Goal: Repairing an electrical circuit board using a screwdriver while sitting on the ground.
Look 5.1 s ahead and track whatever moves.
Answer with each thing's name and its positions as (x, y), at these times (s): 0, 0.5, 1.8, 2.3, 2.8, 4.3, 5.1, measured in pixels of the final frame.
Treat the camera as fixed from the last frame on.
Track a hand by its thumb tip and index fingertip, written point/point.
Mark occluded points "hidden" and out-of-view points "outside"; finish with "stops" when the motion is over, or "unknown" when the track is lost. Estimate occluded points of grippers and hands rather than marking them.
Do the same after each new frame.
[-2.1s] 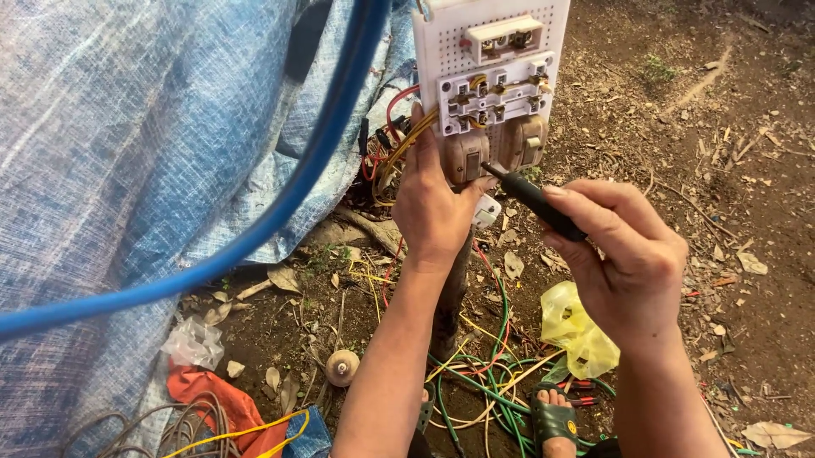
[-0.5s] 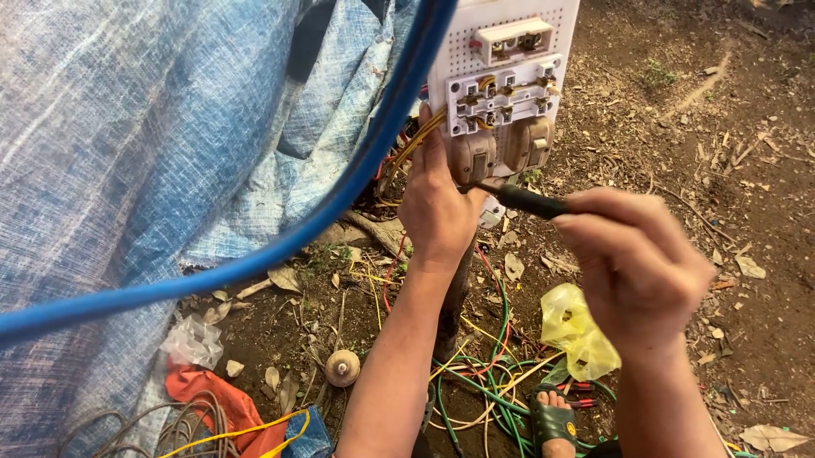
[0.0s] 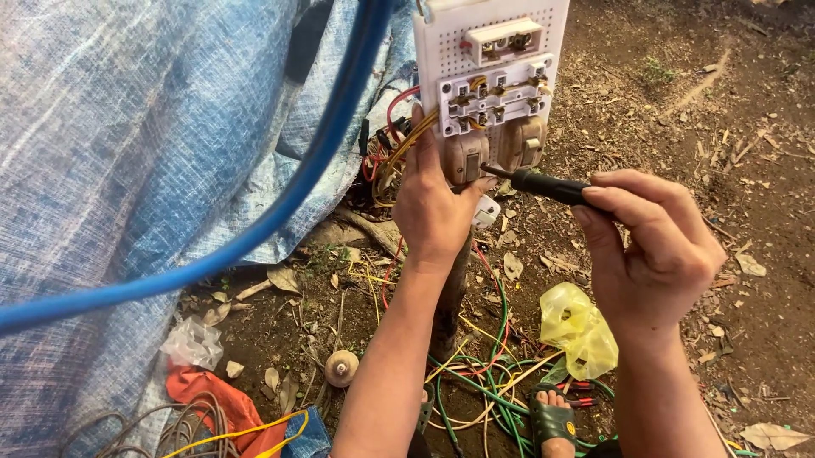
black-handled screwdriver: (545, 186) (543, 198) (539, 198) (528, 206) (532, 199) (540, 201) (534, 195)
right hand: (577, 197)/(592, 193) (562, 223)/(606, 204) (547, 223)/(570, 197) (536, 235)/(552, 198) (551, 218)/(557, 205) (542, 212)/(564, 208) (547, 205)/(558, 194)

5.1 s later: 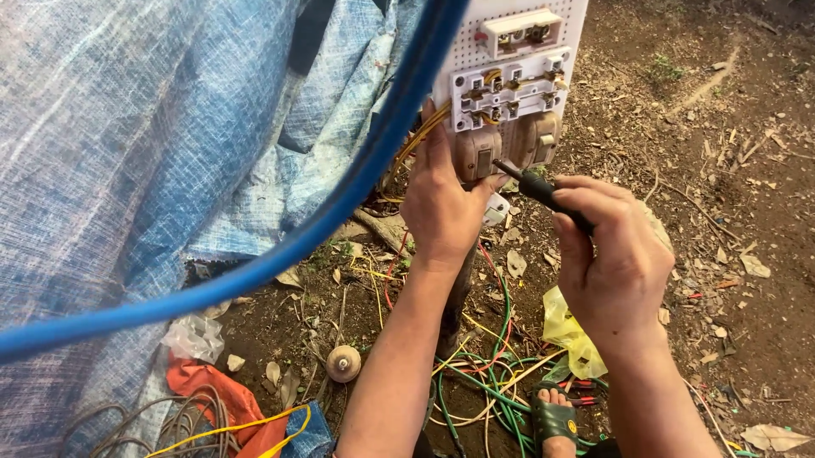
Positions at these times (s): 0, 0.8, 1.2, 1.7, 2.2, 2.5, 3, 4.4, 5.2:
black-handled screwdriver: (545, 195) (557, 195) (548, 192) (555, 195) (545, 189) (551, 187) (553, 188) (542, 205) (521, 194)
left hand: (504, 178)/(436, 105) (512, 177)/(446, 100) (503, 174)/(437, 107) (503, 175)/(441, 106) (502, 175)/(433, 102) (503, 175)/(439, 105) (511, 178)/(438, 100) (500, 157)/(438, 102) (495, 173)/(440, 102)
right hand: (558, 205)/(570, 194) (572, 203)/(605, 198) (567, 204)/(573, 217) (566, 209)/(586, 203) (567, 210)/(555, 204) (579, 207)/(576, 195) (579, 209)/(579, 198) (548, 219)/(568, 203) (544, 213)/(555, 205)

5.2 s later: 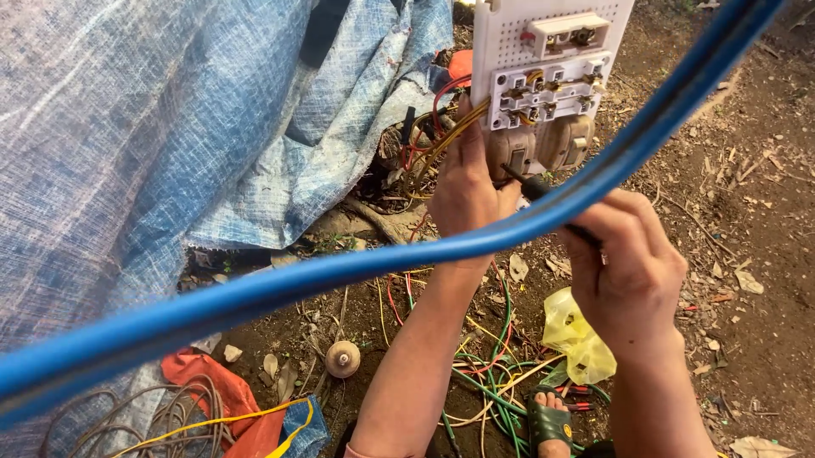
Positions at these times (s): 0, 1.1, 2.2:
black-handled screwdriver: (542, 195) (551, 204) (593, 208)
left hand: (509, 174)/(462, 99) (524, 171)/(462, 97) (524, 169)/(491, 113)
right hand: (564, 215)/(578, 207) (563, 228)/(572, 213) (631, 212)/(642, 194)

